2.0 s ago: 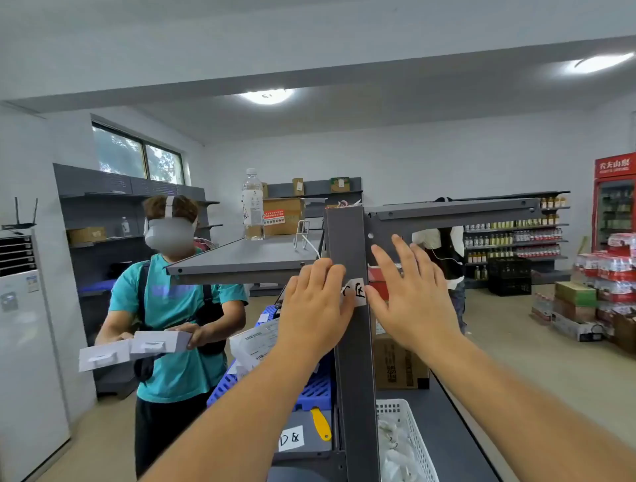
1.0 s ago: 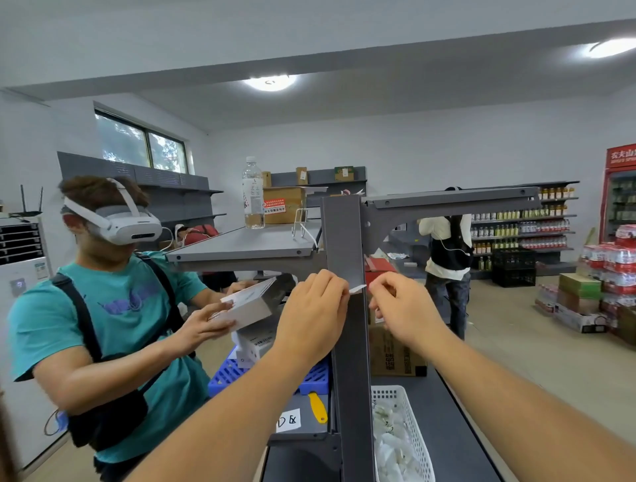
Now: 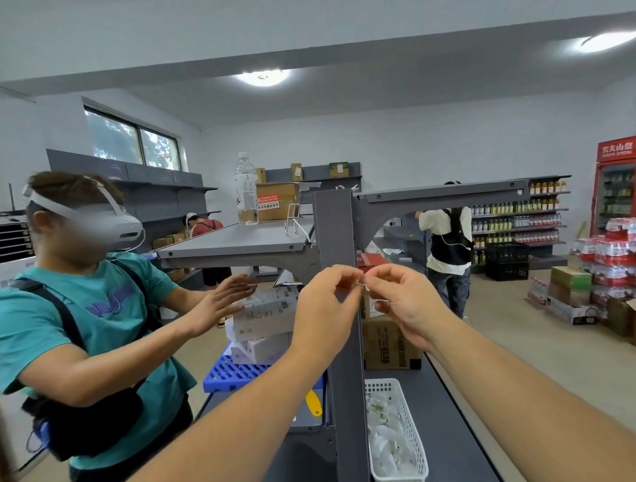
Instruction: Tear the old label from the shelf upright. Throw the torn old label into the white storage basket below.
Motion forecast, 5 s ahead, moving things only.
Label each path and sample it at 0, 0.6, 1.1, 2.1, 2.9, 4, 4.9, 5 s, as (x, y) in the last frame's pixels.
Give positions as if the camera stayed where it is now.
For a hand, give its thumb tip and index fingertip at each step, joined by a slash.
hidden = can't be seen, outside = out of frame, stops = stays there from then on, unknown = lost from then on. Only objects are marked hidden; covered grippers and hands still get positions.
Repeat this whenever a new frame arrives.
old white paper label: (364, 286) hidden hidden (389, 355) hidden hidden hidden hidden
white label marked D区: (283, 413) (283, 413) (283, 413) (283, 413) (283, 413) (294, 417) (340, 354) (340, 354)
left hand: (358, 284)/(363, 275) (370, 284)/(375, 272) (373, 283)/(373, 277) (320, 319)/(326, 315) (283, 354)/(287, 352) (283, 413)/(289, 411) (333, 365)/(338, 359) (328, 364)/(333, 354)
right hand: (363, 278)/(362, 278) (376, 276)/(369, 279) (372, 281)/(367, 285) (391, 359)/(389, 353) (391, 361)/(382, 352) (393, 348)/(381, 343) (341, 347)/(339, 358) (346, 343)/(343, 351)

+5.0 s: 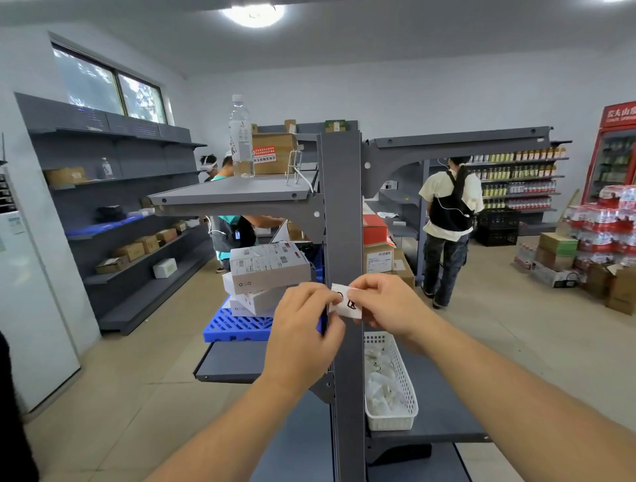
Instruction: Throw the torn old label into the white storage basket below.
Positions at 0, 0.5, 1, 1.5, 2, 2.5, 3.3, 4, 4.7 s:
white label marked D区: (346, 301) (345, 302) (341, 290) (337, 284) (348, 286) (353, 294) (359, 301) (368, 309) (388, 323)
left hand: (332, 312)/(338, 302) (336, 293)/(338, 295) (329, 298)/(334, 293) (327, 296)/(333, 292) (342, 298)/(347, 297) (342, 304)/(348, 308) (350, 314)/(351, 319) (360, 317)/(365, 324) (351, 326)/(359, 333)
right hand: (350, 292)/(346, 301) (347, 288)/(343, 296) (344, 287)/(341, 303) (341, 295)/(341, 303) (344, 293)/(342, 303) (350, 304)/(348, 315) (356, 313)/(360, 323) (370, 319)/(369, 327) (401, 330)/(400, 337)

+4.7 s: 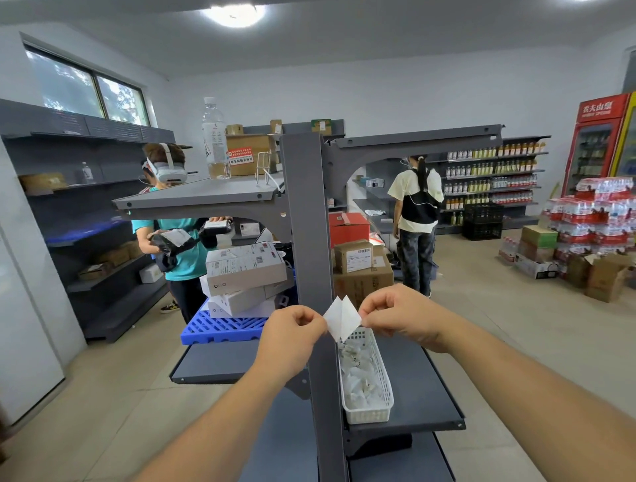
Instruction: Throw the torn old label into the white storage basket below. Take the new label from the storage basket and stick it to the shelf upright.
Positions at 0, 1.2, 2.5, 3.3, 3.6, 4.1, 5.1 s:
white label marked D区: (349, 318) (461, 315) (374, 280) (316, 268) (309, 257) (308, 234) (307, 227)
left hand: (318, 322)/(325, 329) (375, 367)/(374, 362) (382, 301)/(377, 286) (298, 255)/(302, 253) (287, 243)/(294, 247) (296, 228)/(294, 229) (296, 220)/(288, 228)
right hand: (364, 324)/(362, 331) (472, 326)/(477, 327) (381, 296)/(378, 305) (326, 255)/(327, 267) (320, 247)/(322, 256) (320, 224)/(318, 233) (320, 217)/(320, 230)

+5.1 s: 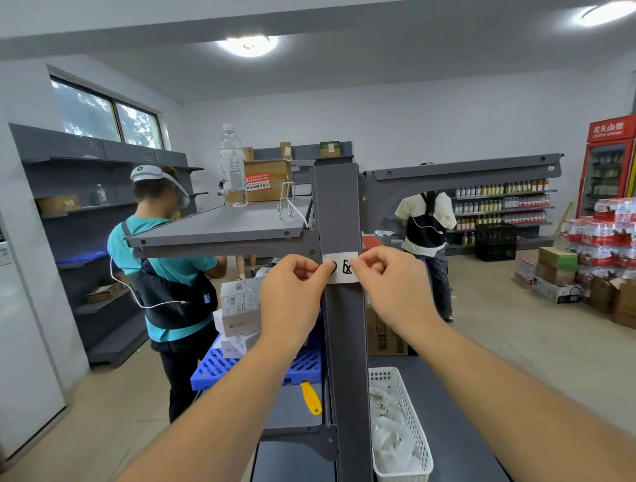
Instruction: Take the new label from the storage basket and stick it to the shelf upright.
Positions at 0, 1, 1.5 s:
left hand: (328, 259)/(319, 269) (323, 258)/(325, 265) (323, 277)/(323, 270)
right hand: (356, 257)/(356, 271) (354, 258)/(358, 255) (358, 273)/(359, 261)

